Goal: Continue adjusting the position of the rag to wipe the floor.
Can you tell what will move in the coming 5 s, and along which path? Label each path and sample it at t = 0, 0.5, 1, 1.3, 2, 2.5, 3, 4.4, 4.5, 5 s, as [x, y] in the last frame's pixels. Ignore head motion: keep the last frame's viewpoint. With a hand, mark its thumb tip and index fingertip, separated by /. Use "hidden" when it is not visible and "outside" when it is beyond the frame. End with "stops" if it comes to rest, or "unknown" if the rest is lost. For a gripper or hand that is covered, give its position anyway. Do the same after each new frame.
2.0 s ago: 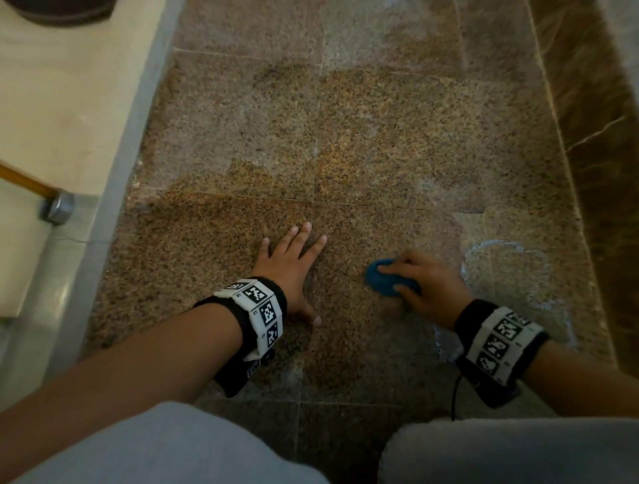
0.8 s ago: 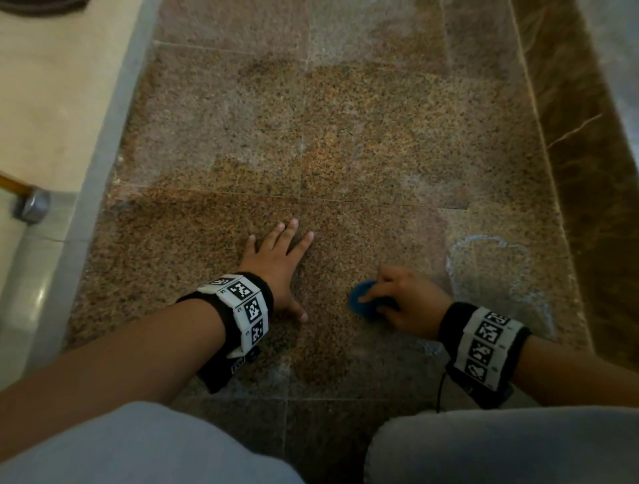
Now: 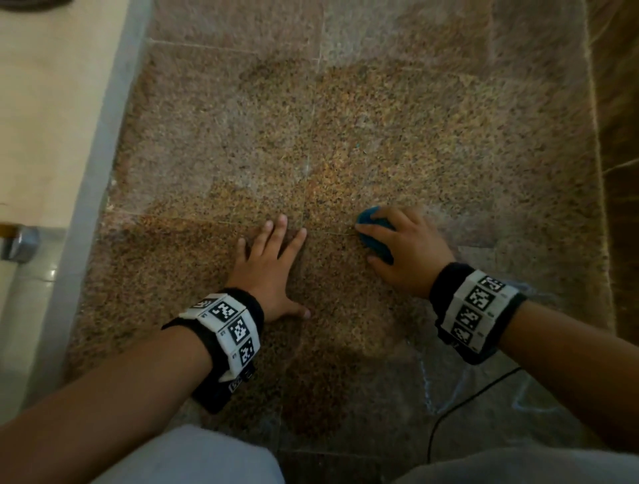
blue rag: [373, 233] [381, 231] [377, 226] [372, 231] [379, 273] [412, 247] [424, 263] [446, 267] [478, 255] [456, 280]
left hand: [311, 314]/[301, 228] [309, 315]/[302, 228] [313, 314]/[304, 227] [310, 315]/[302, 229] [358, 355]/[343, 254] stops
right hand: [369, 257]/[359, 223] [390, 240]/[374, 209] [374, 270]/[360, 227] [380, 250]/[372, 219] [401, 293]/[380, 271] [429, 259]/[413, 240] [439, 278]/[423, 259] [469, 284]/[449, 265] [491, 274]/[478, 250] [477, 302]/[455, 276]

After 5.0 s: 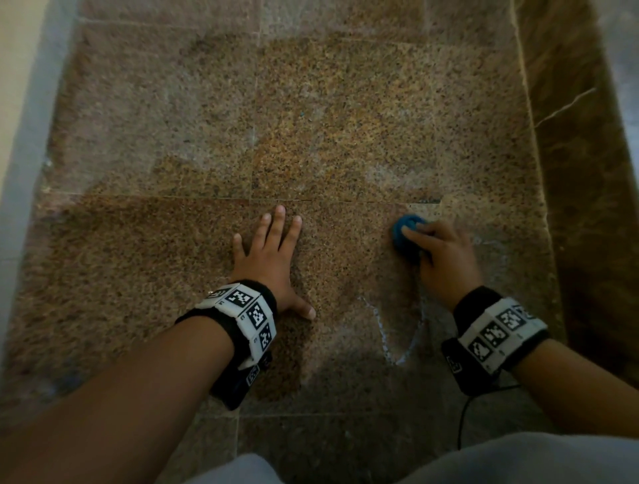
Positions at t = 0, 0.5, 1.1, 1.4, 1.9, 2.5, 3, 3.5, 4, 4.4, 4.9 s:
blue rag: [408, 237] [394, 239] [433, 209] [366, 265] [363, 243] [377, 246] [342, 289] [337, 301] [334, 318] [325, 333] [369, 268]
left hand: [317, 317]/[295, 217] [317, 317]/[295, 217] [316, 317]/[295, 217] [317, 317]/[294, 216] [317, 316]/[295, 215] [316, 317]/[296, 216] [314, 356]/[324, 251] [311, 353]/[324, 249] [309, 348]/[326, 247] [312, 351]/[324, 246] [343, 319]/[356, 224]
right hand: [429, 255]/[407, 232] [413, 250]/[390, 233] [444, 222]/[433, 206] [387, 272]/[365, 260] [375, 252]/[359, 240] [386, 269]/[371, 246] [354, 308]/[340, 291] [354, 312]/[335, 304] [349, 334]/[329, 322] [347, 349]/[325, 334] [386, 286]/[371, 269]

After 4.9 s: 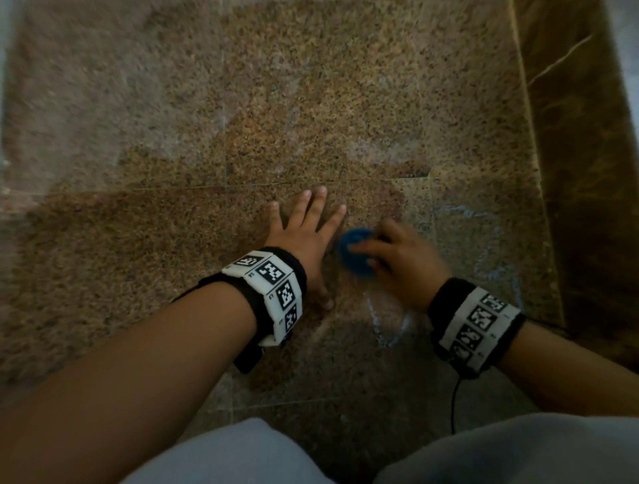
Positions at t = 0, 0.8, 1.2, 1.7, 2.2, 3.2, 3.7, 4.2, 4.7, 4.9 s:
blue rag: [356, 250] [356, 302] [356, 287] [374, 281] [350, 297] [368, 307] [367, 345] [396, 326] [411, 314] [400, 344]
left hand: [332, 305]/[340, 205] [333, 306]/[344, 203] [332, 307]/[343, 203] [334, 308]/[344, 201] [306, 325]/[333, 223] stops
right hand: [375, 267]/[358, 251] [371, 312]/[354, 301] [371, 298]/[353, 287] [386, 296]/[371, 282] [364, 313]/[347, 293] [377, 322]/[354, 307] [373, 378]/[355, 370] [406, 336]/[386, 332] [419, 326]/[395, 321] [413, 358]/[392, 358]

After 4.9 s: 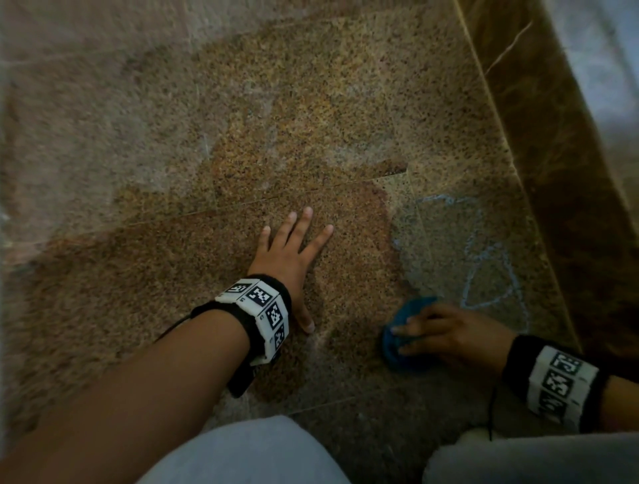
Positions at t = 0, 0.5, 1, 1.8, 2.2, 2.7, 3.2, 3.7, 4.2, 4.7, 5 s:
blue rag: [405, 334] [427, 294] [411, 326] [372, 280] [315, 337] [332, 339] [373, 235] [382, 189] [386, 172] [378, 191] [395, 177]
left hand: [313, 331]/[327, 225] [312, 331]/[327, 224] [312, 330]/[328, 224] [312, 329]/[327, 225] [294, 334]/[314, 234] [295, 337]/[316, 234] [340, 287]/[325, 190] stops
right hand: [419, 345]/[400, 349] [442, 300]/[418, 297] [421, 338]/[400, 342] [387, 300]/[361, 280] [333, 366]/[308, 366] [348, 362]/[331, 364] [392, 252]/[367, 235] [379, 209]/[364, 178] [396, 186]/[379, 159] [387, 204]/[361, 180] [410, 192]/[386, 170]

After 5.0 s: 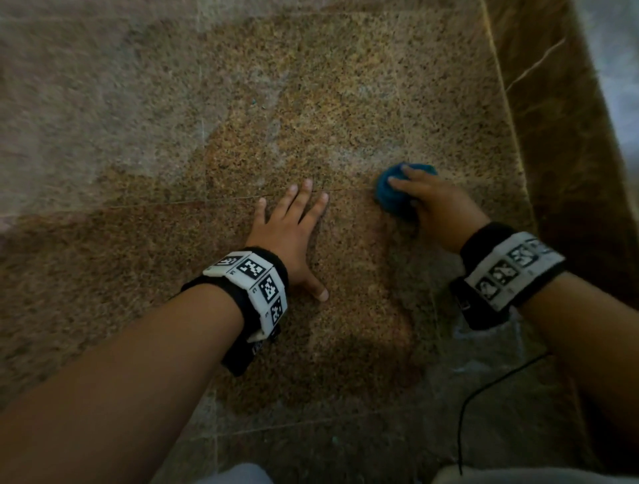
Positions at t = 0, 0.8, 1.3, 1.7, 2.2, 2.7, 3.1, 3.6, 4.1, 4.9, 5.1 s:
blue rag: [400, 189] [401, 232] [392, 260] [399, 259] [413, 291] [437, 287] [439, 258] [408, 262] [442, 227] [456, 224] [420, 248]
left hand: [328, 300]/[323, 192] [329, 298]/[323, 193] [342, 288]/[343, 185] [348, 285]/[356, 193] [345, 284]/[354, 193] [344, 285]/[354, 192] [341, 278]/[355, 191] [376, 288]/[395, 209] [380, 302]/[398, 209] [378, 301]/[399, 208] [375, 299]/[397, 208]
right hand: [414, 206]/[391, 180] [411, 248]/[387, 229] [405, 278]/[380, 261] [414, 281]/[388, 252] [440, 354]/[404, 308] [438, 314]/[413, 277] [453, 263]/[450, 226] [420, 299]/[407, 262] [449, 232]/[441, 206] [452, 239]/[446, 210] [419, 288]/[404, 256]

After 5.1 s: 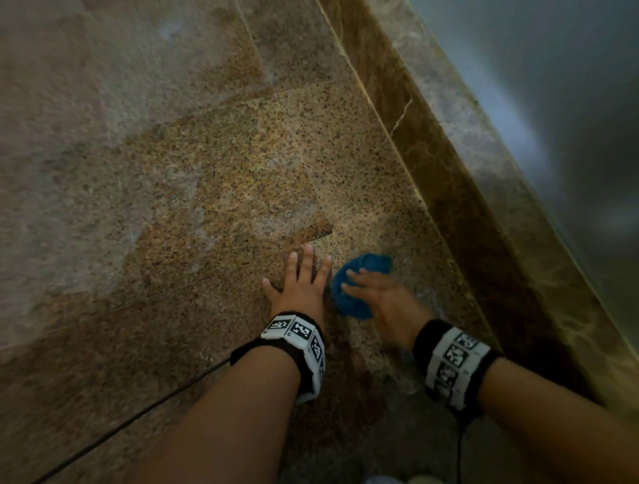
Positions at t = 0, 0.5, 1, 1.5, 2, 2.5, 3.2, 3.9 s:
blue rag: [356, 285] [379, 257] [406, 253] [412, 280] [401, 301] [400, 290] [401, 274] [374, 264]
left hand: [326, 345]/[326, 256] [326, 343]/[328, 255] [329, 345]/[329, 255] [339, 351]/[331, 259] [354, 364]/[352, 270] [353, 361]/[353, 269] [346, 355]/[351, 267] [346, 356]/[345, 266]
right hand: [365, 322]/[344, 296] [387, 282]/[371, 261] [408, 266]/[396, 242] [404, 298]/[401, 259] [407, 309]/[395, 290] [409, 304]/[393, 278] [396, 288]/[386, 278] [378, 290]/[360, 258]

